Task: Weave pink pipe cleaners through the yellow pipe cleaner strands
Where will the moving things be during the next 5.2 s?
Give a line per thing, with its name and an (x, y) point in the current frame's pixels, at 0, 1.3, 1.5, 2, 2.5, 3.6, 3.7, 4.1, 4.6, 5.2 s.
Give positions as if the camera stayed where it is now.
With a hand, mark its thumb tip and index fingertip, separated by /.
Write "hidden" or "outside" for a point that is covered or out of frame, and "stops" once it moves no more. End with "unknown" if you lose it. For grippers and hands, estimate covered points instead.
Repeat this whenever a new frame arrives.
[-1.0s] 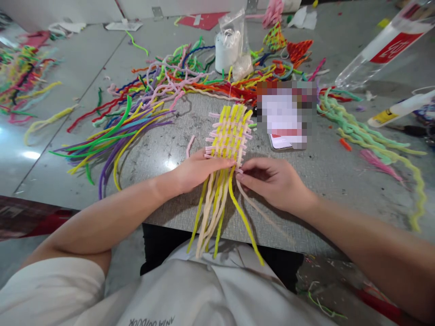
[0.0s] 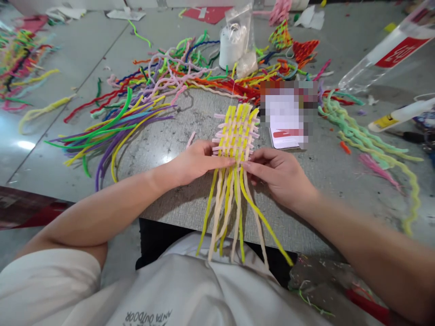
left hand: (242, 164)/(240, 160) (245, 168)/(241, 158) (244, 174)/(242, 160) (238, 175)/(239, 167) (246, 174)/(242, 165) (243, 160)/(233, 151) (244, 160)/(234, 151) (248, 168)/(234, 155) (243, 167)/(234, 155) (244, 168)/(224, 121)
right hand: (235, 167)/(247, 166) (230, 182)/(233, 159) (231, 179)/(236, 161) (230, 174)/(235, 163) (232, 173)/(235, 158) (228, 170)/(238, 170) (227, 174)/(237, 171) (229, 176)/(243, 170) (230, 185)/(244, 171) (232, 171)/(249, 169)

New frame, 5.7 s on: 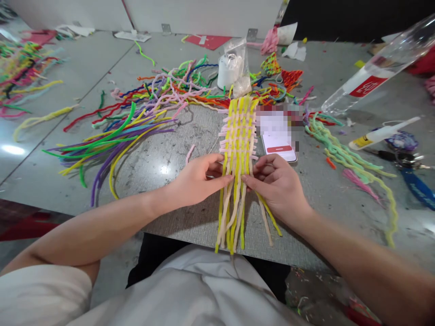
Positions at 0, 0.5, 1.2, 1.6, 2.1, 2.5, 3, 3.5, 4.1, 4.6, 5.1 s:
yellow and pink pipe cleaner weaving: (238, 163) (228, 181) (229, 173) stops
short pink pipe cleaner: (190, 154) (190, 154) (190, 154) (195, 149) (188, 143) (197, 146) (193, 140) (190, 139) hidden hidden hidden
left hand: (238, 181)/(233, 170) (228, 184)/(226, 149) (212, 180)/(224, 178) (196, 155)/(198, 145) (189, 148)/(187, 141) (195, 149)/(198, 148) (197, 157)/(199, 152) (187, 147)/(185, 145) (208, 177)/(209, 181) (210, 184)/(208, 186) (214, 182)/(216, 186)
right hand: (235, 180)/(256, 168) (235, 188)/(246, 186) (244, 172)/(242, 176) (262, 155)/(278, 135) (270, 147)/(282, 134) (267, 148)/(286, 126) (235, 180)/(232, 182) (225, 203)/(220, 200) (226, 206)/(218, 204) (228, 203)/(218, 193) (229, 203)/(218, 202)

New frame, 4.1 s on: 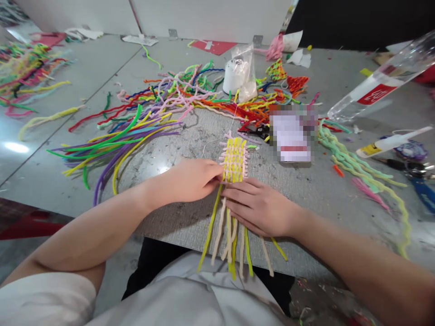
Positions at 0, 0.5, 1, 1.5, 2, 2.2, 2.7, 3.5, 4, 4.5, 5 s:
left hand: (214, 182)/(214, 186) (215, 189)/(213, 191) (220, 187)/(221, 191) (216, 187)/(222, 192) (218, 191)/(222, 193) (218, 192)/(219, 193) (225, 198)/(219, 193) (236, 201)/(227, 185) (229, 197)/(229, 187) (230, 196)/(230, 187) (230, 196)/(233, 186)
right hand: (232, 213)/(223, 210) (234, 210)/(224, 199) (235, 210)/(224, 208) (238, 206)/(231, 207) (236, 196)/(241, 199) (241, 192)/(241, 194) (236, 194)/(234, 194) (232, 199)/(239, 191) (239, 196)/(245, 192) (243, 191)/(242, 194) (238, 199)/(240, 201)

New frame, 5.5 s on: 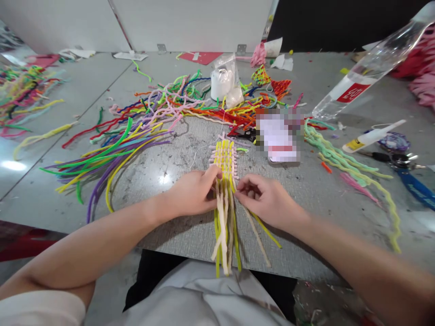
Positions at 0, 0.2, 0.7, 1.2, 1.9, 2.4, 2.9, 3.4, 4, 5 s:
left hand: (223, 199)/(219, 184) (223, 199)/(219, 186) (226, 201)/(220, 187) (224, 200)/(220, 189) (220, 198)/(219, 191) (220, 199)/(220, 192) (217, 196)/(217, 193) (225, 200)/(223, 192) (221, 196)/(222, 190) (224, 197)/(217, 189)
right hand: (233, 195)/(241, 195) (235, 199)/(234, 199) (234, 203)/(229, 205) (236, 195)/(233, 199) (235, 202)/(226, 202) (235, 200)/(229, 202) (233, 197)/(230, 201) (232, 193)/(231, 195) (235, 189)/(237, 185) (235, 194)/(233, 198)

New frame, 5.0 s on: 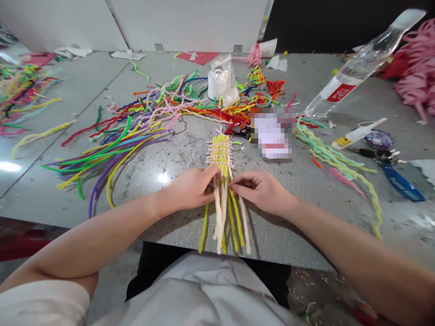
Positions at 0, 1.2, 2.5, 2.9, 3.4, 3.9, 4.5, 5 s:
yellow and pink pipe cleaner weaving: (220, 173) (220, 172) (221, 167) stops
left hand: (221, 192)/(215, 185) (218, 192)/(214, 187) (213, 186)/(206, 187) (214, 183)/(214, 184) (216, 187)/(217, 188) (212, 183)/(214, 184) (208, 179)/(209, 184) (207, 180)/(212, 184)
right hand: (231, 188)/(229, 192) (224, 196)/(234, 189) (231, 187)/(233, 189) (233, 181)/(231, 184) (233, 185)/(230, 188) (229, 181)/(230, 169) (231, 176)/(227, 177) (230, 181)/(227, 182)

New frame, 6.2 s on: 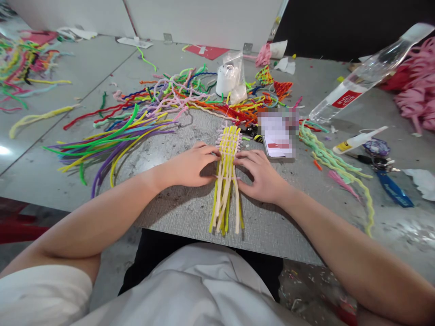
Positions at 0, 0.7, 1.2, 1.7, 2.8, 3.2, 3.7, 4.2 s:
yellow and pink pipe cleaner weaving: (227, 161) (227, 161) (227, 166) (228, 171) (227, 171) (228, 164) (224, 165) (225, 166)
short pink pipe cleaner: (226, 178) (226, 177) (226, 183) (230, 190) (229, 190) (228, 180) (219, 182) (222, 185)
left hand: (216, 177)/(223, 165) (215, 155)/(219, 150) (217, 162)/(219, 157) (220, 163)/(221, 155) (219, 190)/(214, 187) (216, 177)/(212, 181) (211, 168)/(208, 174) (209, 178)/(207, 179)
right hand: (236, 179)/(230, 166) (236, 160)/(233, 158) (236, 163)/(233, 162) (235, 162)/(233, 160) (239, 189)/(243, 191) (238, 183)/(245, 189) (226, 197)/(225, 199) (234, 190)/(242, 190)

